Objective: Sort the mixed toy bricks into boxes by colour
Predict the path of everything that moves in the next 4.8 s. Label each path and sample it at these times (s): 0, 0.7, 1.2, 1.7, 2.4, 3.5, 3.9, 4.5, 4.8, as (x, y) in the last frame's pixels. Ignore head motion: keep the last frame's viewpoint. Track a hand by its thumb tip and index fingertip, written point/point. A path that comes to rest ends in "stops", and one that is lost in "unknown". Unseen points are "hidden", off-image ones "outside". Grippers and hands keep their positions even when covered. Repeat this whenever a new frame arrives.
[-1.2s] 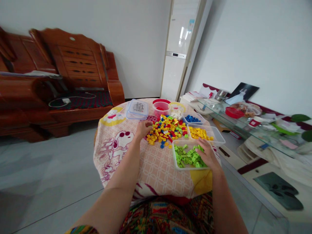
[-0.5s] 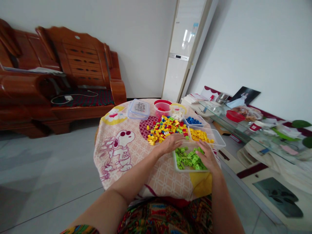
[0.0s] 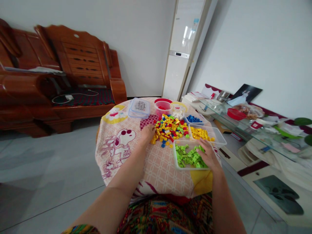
green toy brick: (155, 128) (161, 124) hidden hidden hidden hidden hidden hidden hidden
left hand: (154, 129)/(155, 130) (161, 126)/(163, 126) (181, 139)/(185, 138) unknown

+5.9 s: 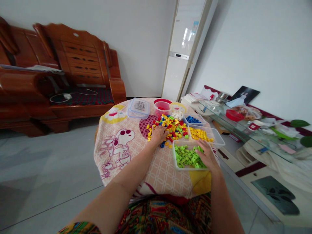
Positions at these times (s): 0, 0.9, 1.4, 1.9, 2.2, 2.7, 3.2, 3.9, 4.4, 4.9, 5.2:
green toy brick: hidden hidden (168, 133) (174, 135) hidden hidden hidden hidden hidden hidden hidden
left hand: (168, 131)/(167, 130) (153, 129)/(155, 129) (171, 133)/(174, 134) (174, 136)/(177, 136) (163, 132)/(165, 128) (164, 132)/(166, 131) (164, 130)/(166, 131) (169, 133)/(172, 132) (181, 134)/(184, 135) unknown

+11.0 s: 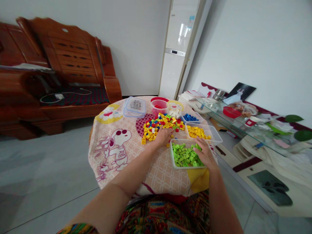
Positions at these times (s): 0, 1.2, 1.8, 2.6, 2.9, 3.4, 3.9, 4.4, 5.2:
left hand: (169, 134)/(174, 132) (169, 130)/(171, 129) (175, 134)/(178, 135) (166, 132)/(165, 135) (168, 130)/(172, 131) (181, 137)/(181, 138) (165, 130)/(165, 132) (165, 131)/(168, 131) (170, 132)/(174, 132)

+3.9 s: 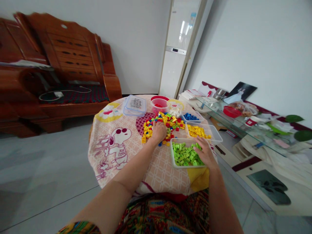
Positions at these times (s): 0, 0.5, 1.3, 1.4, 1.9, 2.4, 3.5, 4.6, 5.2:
left hand: (165, 129)/(166, 131) (165, 131)/(168, 131) (170, 131)/(175, 131) (175, 133)/(180, 134) (185, 143)/(187, 145) (166, 133)/(170, 133) (182, 140)/(185, 140) (169, 132)/(170, 133) (182, 142)/(184, 142)

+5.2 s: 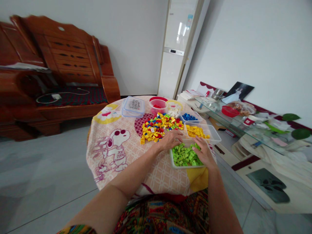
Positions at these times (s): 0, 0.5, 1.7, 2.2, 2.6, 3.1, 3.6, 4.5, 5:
left hand: (181, 142)/(182, 143) (166, 131)/(171, 129) (170, 132)/(177, 132) (174, 134)/(180, 135) (171, 130)/(174, 128) (169, 131)/(169, 132) (163, 126)/(167, 122) (162, 128)/(164, 127) (162, 127)/(164, 126)

